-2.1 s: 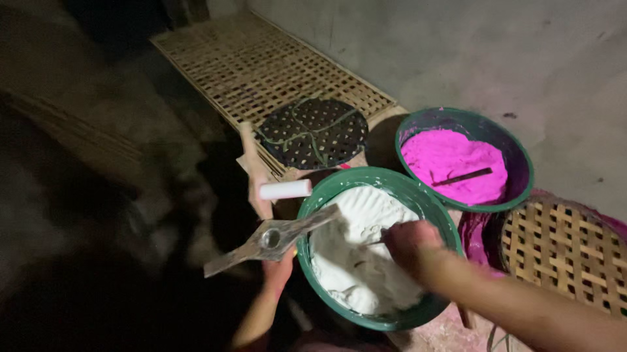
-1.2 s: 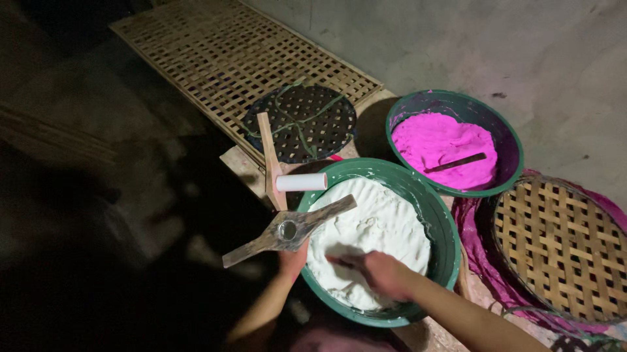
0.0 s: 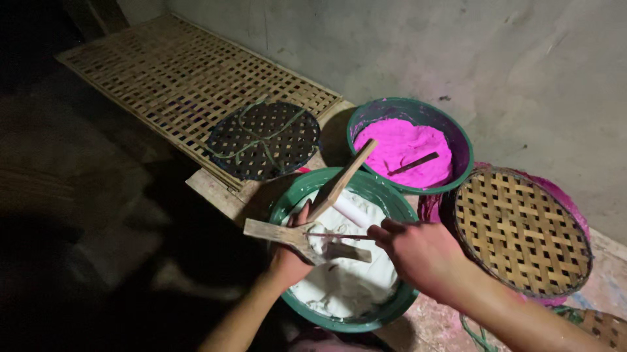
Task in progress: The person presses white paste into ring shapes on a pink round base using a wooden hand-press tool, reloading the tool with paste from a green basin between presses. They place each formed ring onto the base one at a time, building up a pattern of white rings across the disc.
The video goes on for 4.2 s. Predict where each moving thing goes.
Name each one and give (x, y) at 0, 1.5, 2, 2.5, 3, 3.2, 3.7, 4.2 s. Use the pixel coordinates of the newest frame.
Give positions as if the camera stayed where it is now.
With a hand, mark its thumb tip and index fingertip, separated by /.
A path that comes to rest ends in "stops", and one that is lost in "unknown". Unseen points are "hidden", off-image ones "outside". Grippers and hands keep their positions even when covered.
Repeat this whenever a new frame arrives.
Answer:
grey wooden press handle with brass barrel: (306, 242) (307, 234) (244, 194) (444, 298) outside outside outside outside
wooden plunger handle with white tube: (333, 193) (333, 186) (250, 152) (565, 283) outside outside outside outside
long light wooden spatula: (341, 236) (344, 241) (345, 248) (326, 260) stops
left hand: (321, 246)/(300, 203) (310, 223)/(305, 187) (270, 202)/(267, 191) (440, 326)/(454, 295) outside outside (526, 324)/(525, 308) (525, 287)/(527, 283)
right hand: (387, 247)/(372, 231) (360, 254)/(355, 246) (391, 268)/(379, 254) (575, 283)/(544, 239) outside outside outside outside

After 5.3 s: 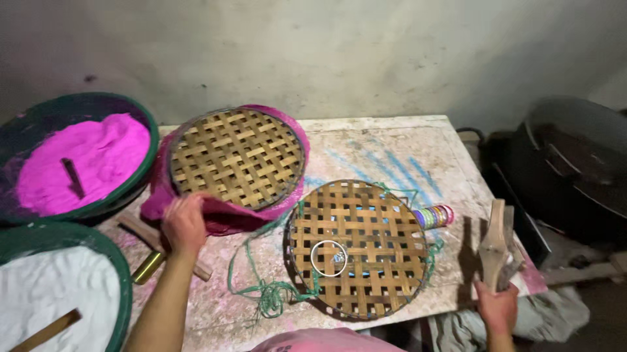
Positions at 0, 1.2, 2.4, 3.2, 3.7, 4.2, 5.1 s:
grey wooden press handle with brass barrel: (511, 256) (491, 256) stops
wooden plunger handle with white tube: (494, 249) (467, 255) stops
round pink mesh sheet: (220, 210) (362, 179) (365, 246) (362, 236) (359, 232) (354, 231) (354, 237)
round woven bamboo tray with green strings: (358, 249) (358, 249) (358, 249) (358, 241) (352, 238) stops
thin white plastic ring: (329, 258) (329, 258) (230, 295) (319, 268) (334, 260) (330, 259) (325, 261)
left hand: (199, 195)/(207, 192) (331, 110)/(328, 67) (214, 315)/(229, 326) (323, 268)/(321, 250) (305, 273)/(262, 262) (341, 283)/(335, 240) (330, 284)/(326, 239)
right hand: (471, 271)/(511, 272) (360, 237)/(360, 229) (247, 335)/(241, 321) (401, 270)/(399, 259) (426, 273)/(440, 259) (386, 253)/(389, 236) (462, 281)/(509, 268)

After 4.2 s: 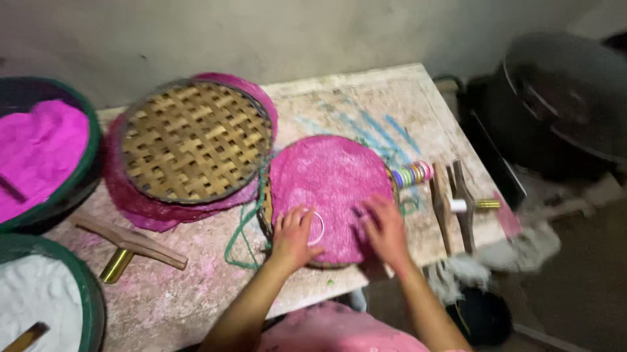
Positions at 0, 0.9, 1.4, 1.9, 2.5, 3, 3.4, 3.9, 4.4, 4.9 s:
grey wooden press handle with brass barrel: (465, 205) (465, 205) (463, 204) (460, 157) (494, 154) (457, 151) (381, 177) (353, 225) (327, 230) (330, 224)
wooden plunger handle with white tube: (443, 206) (443, 206) (443, 205) (500, 169) (530, 160) (490, 147) (409, 165) (365, 193) (330, 209) (340, 204)
round pink mesh sheet: (330, 196) (330, 202) (330, 202) (329, 203) (350, 198) (357, 200) (339, 188) stops
round woven bamboo tray with green strings: (329, 200) (329, 200) (329, 200) (328, 207) (344, 202) (350, 202) (341, 200) stops
thin white plastic ring: (309, 227) (302, 229) (301, 224) (322, 231) stops
left hand: (321, 249)/(312, 207) (309, 251)/(301, 208) (309, 243)/(295, 201) (270, 220)/(267, 211) (294, 215)/(297, 204) (302, 225)/(297, 211) (259, 241)/(233, 247) (276, 203)/(288, 188) (252, 215)/(258, 209) (266, 202)/(273, 198)
right hand: (362, 216)/(364, 198) (440, 233)/(485, 216) (440, 228)/(478, 214) (473, 212)/(455, 183) (516, 194)/(494, 173) (486, 180)/(455, 160) (431, 194)/(397, 191) (394, 192)/(388, 222) (358, 207)/(375, 225) (365, 205)/(373, 213)

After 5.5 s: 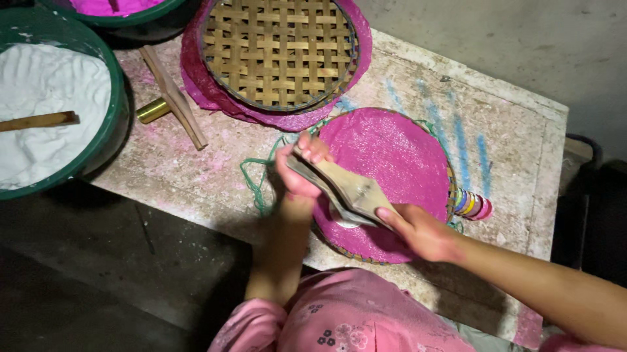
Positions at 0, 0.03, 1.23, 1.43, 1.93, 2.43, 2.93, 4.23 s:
grey wooden press handle with brass barrel: (341, 207) (342, 210) (474, 206) (468, 201) (440, 196) (375, 212) (345, 196) (374, 166)
wooden plunger handle with white tube: (357, 193) (362, 195) (514, 215) (504, 209) (478, 202) (398, 196) (359, 178) (390, 153)
round pink mesh sheet: (384, 171) (384, 171) (395, 189) (401, 186) stops
round woven bamboo tray with green strings: (382, 186) (382, 186) (392, 191) stops
thin white plastic ring: (345, 204) (345, 204) (345, 204) (359, 179) (351, 192) (371, 149) stops
left hand: (290, 140)/(304, 143) (294, 143)/(307, 145) (322, 186)/(310, 154) (340, 209)/(350, 191) (348, 214)/(345, 208) (306, 133)/(348, 126) (268, 128)/(291, 143) (327, 122)/(346, 114)
right hand: (383, 210)/(385, 226) (387, 211)/(388, 230) (529, 249)/(462, 241) (520, 239)/(456, 232) (497, 232)/(443, 224) (423, 204)/(413, 237) (382, 188)/(383, 201) (414, 167)/(418, 176)

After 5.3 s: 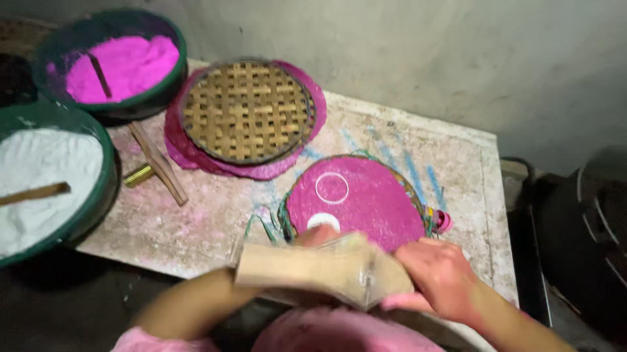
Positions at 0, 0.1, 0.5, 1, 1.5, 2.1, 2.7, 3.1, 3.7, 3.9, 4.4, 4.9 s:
grey wooden press handle with brass barrel: (328, 293) (310, 300) (291, 333) (279, 249) (335, 248) (358, 267) (339, 272) (314, 300) (283, 295) (249, 271) (131, 217) (101, 220)
wooden plunger handle with white tube: (353, 271) (369, 315) (368, 290) (367, 264) (388, 215) (404, 237) (375, 232) (346, 244) (309, 231) (276, 212) (160, 159) (131, 160)
left hand: (353, 300)/(372, 267) (336, 329)/(357, 306) (269, 328)/(287, 323) (265, 283)/(309, 264) (351, 273)/(355, 267) (370, 292)/(384, 272) (358, 292)/(363, 267) (343, 319)/(339, 301) (310, 307)/(302, 282) (273, 285)/(273, 274) (155, 229)/(157, 218) (126, 228)/(129, 219)
right hand: (385, 307)/(400, 267) (381, 330)/(389, 270) outside/(367, 348) (411, 247)/(401, 237) (432, 282)/(433, 257) (453, 269)/(444, 275) (432, 295)/(425, 269) (411, 304)/(413, 298) (349, 330)/(356, 323) (289, 300)/(288, 286) (172, 213)/(169, 205) (161, 231)/(140, 218)

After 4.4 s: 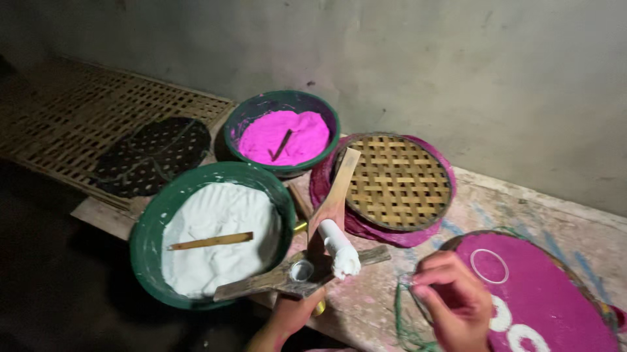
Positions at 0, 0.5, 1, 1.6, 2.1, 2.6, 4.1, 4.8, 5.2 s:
grey wooden press handle with brass barrel: (300, 274) (280, 275) (299, 282) (297, 260) (175, 294) (148, 302) (161, 286) (164, 294) (193, 250)
wooden plunger handle with white tube: (329, 221) (309, 221) (322, 224) (298, 211) (161, 237) (103, 276) (118, 245) (124, 261) (138, 271)
stack of woven bamboo trays and pink sheets: (394, 183) (394, 183) (394, 183) (394, 183) (394, 183) (391, 182) (406, 176) (284, 21) (91, 41)
left hand: (321, 289)/(321, 277) (302, 285)/(302, 276) (321, 295)/(316, 290) (312, 263)/(299, 244) (199, 276)/(192, 269) (171, 279)/(165, 277) (181, 269)/(180, 265) (176, 270)/(164, 266) (160, 266)/(150, 263)
right hand: (413, 286)/(417, 279) (376, 299)/(362, 284) (352, 281)/(364, 262) (332, 276)/(325, 257) (322, 179)/(312, 166) (332, 176)/(343, 167) (421, 196)/(419, 192) (310, 8)/(301, 6) (130, 34)/(119, 38)

